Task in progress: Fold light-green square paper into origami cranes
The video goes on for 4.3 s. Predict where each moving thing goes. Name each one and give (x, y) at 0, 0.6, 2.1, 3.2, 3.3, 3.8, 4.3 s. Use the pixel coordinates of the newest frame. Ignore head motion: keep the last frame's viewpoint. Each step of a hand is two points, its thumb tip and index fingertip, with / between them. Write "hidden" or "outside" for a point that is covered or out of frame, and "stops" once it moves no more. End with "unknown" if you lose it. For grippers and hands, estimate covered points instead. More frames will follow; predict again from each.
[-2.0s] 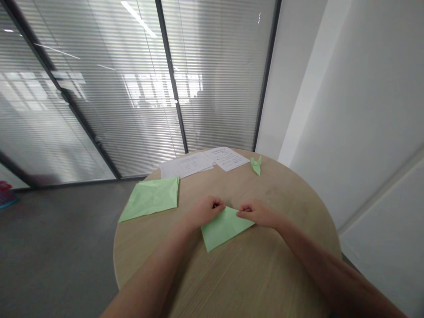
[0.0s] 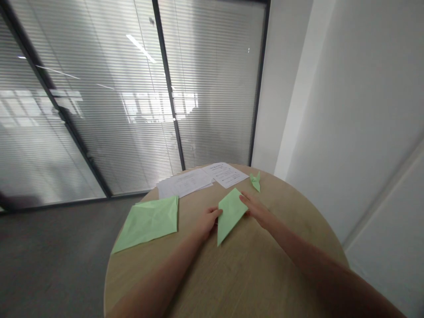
light-green folded origami paper: (231, 213) (227, 233) (225, 236) (225, 229) (225, 231) (227, 236) (229, 243)
left hand: (224, 211)/(224, 215) (224, 216)/(224, 228) (224, 215)/(223, 224) (221, 212)/(218, 219) (222, 214)/(220, 219) (226, 218)/(225, 223) (230, 223)/(228, 229)
right hand: (239, 196)/(235, 192) (239, 223)/(236, 220) (233, 232)/(237, 237) (240, 216)/(239, 222) (238, 222)/(239, 228) (235, 227)/(239, 230) (233, 227)/(233, 231)

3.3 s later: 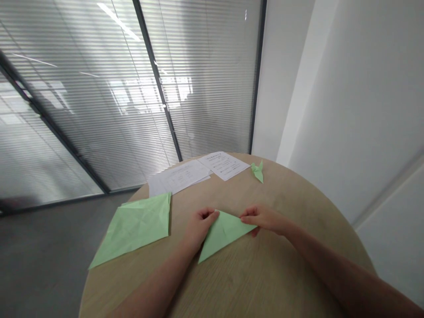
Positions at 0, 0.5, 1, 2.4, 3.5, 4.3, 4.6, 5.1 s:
light-green folded origami paper: (224, 231) (227, 237) (229, 244) (229, 233) (240, 249) (260, 206) (250, 217) (248, 226)
left hand: (220, 212)/(218, 218) (225, 217)/(224, 221) (229, 222)/(228, 228) (227, 214)/(226, 212) (236, 230)/(234, 244) (224, 230)/(221, 237) (222, 220)/(225, 217) (228, 232)/(235, 220)
right hand: (238, 221)/(240, 226) (235, 226)/(240, 229) (234, 226)/(234, 230) (239, 217)/(242, 224) (235, 224)/(236, 228) (259, 190)/(259, 193) (249, 199)/(250, 202) (243, 207)/(244, 208)

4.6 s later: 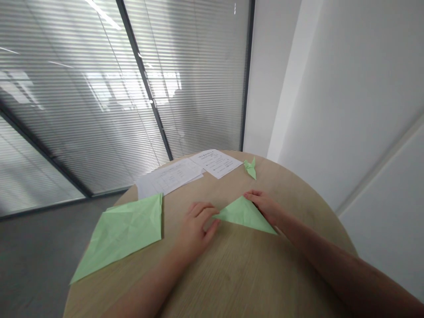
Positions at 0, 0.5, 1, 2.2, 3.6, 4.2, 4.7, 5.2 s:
light-green folded origami paper: (244, 215) (243, 223) (230, 217) (224, 220) (223, 223) (223, 221) (226, 222) (221, 220)
left hand: (216, 220)/(219, 216) (223, 230)/(230, 218) (217, 224)/(225, 207) (216, 219)/(213, 224) (209, 223)/(219, 203) (210, 226)/(215, 198) (213, 226)/(220, 200) (206, 224)/(211, 196)
right hand: (243, 196)/(244, 199) (237, 205)/(238, 206) (236, 200)/(232, 205) unknown

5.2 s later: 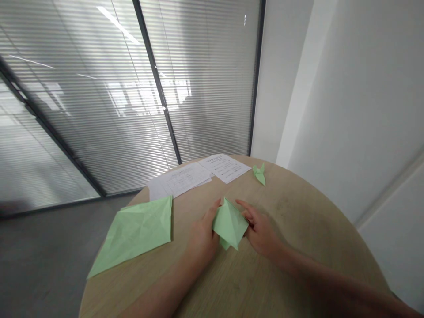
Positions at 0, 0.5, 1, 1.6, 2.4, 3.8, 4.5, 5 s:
light-green folded origami paper: (230, 224) (246, 221) (245, 239) (238, 234) (245, 217) (230, 231) (227, 228) (236, 228)
left hand: (215, 227)/(220, 200) (218, 211)/(221, 204) (226, 213)/(235, 216) (226, 215)/(235, 222) (216, 208)/(221, 208) (220, 220)/(223, 221) (215, 225)/(215, 225) (228, 229)/(223, 234)
right hand: (242, 224)/(234, 203) (248, 223)/(237, 208) (248, 230)/(233, 218) (250, 226)/(234, 211) (246, 214)/(240, 209) (243, 225)/(231, 210) unknown

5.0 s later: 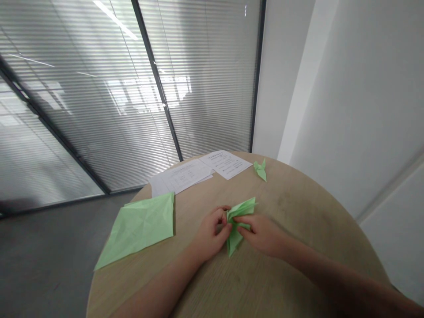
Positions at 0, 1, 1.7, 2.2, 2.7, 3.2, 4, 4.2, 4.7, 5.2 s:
light-green folded origami paper: (237, 223) (240, 216) (242, 215) (241, 217) (240, 215) (233, 216) (234, 223) (233, 229) (234, 239) (238, 226)
left hand: (229, 224)/(224, 229) (216, 203)/(219, 206) (223, 209)/(230, 216) (224, 209)/(231, 216) (223, 208)/(229, 216) (219, 203)/(222, 214) (230, 215)/(231, 223) (230, 216)/(230, 224) (230, 216)/(226, 229) (227, 213)/(222, 225)
right hand: (239, 228)/(232, 230) (241, 219)/(247, 232) (235, 234)/(227, 225) (235, 237)/(243, 245) unknown

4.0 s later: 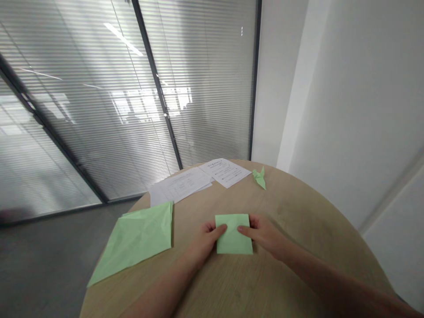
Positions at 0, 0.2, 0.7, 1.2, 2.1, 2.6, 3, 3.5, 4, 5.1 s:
light-green folded origami paper: (234, 234) (233, 240) (234, 251) (238, 236) (233, 246) (233, 236) (233, 235) (231, 237) stops
left hand: (230, 225)/(231, 233) (230, 226)/(230, 235) (230, 227)/(226, 241) (227, 223)/(222, 236) (225, 223)/(223, 236) (230, 226)/(232, 232) (229, 225)/(232, 229) (227, 221)/(230, 228) (230, 225)/(233, 229) (228, 227)/(225, 234)
right hand: (236, 228)/(234, 227) (236, 224)/(243, 231) (234, 233)/(242, 239) (236, 224)/(239, 230) (235, 235)/(240, 236) (239, 223)/(238, 215) (240, 226)/(238, 204) (237, 234)/(235, 230) (238, 230)/(233, 221) (233, 232)/(229, 233)

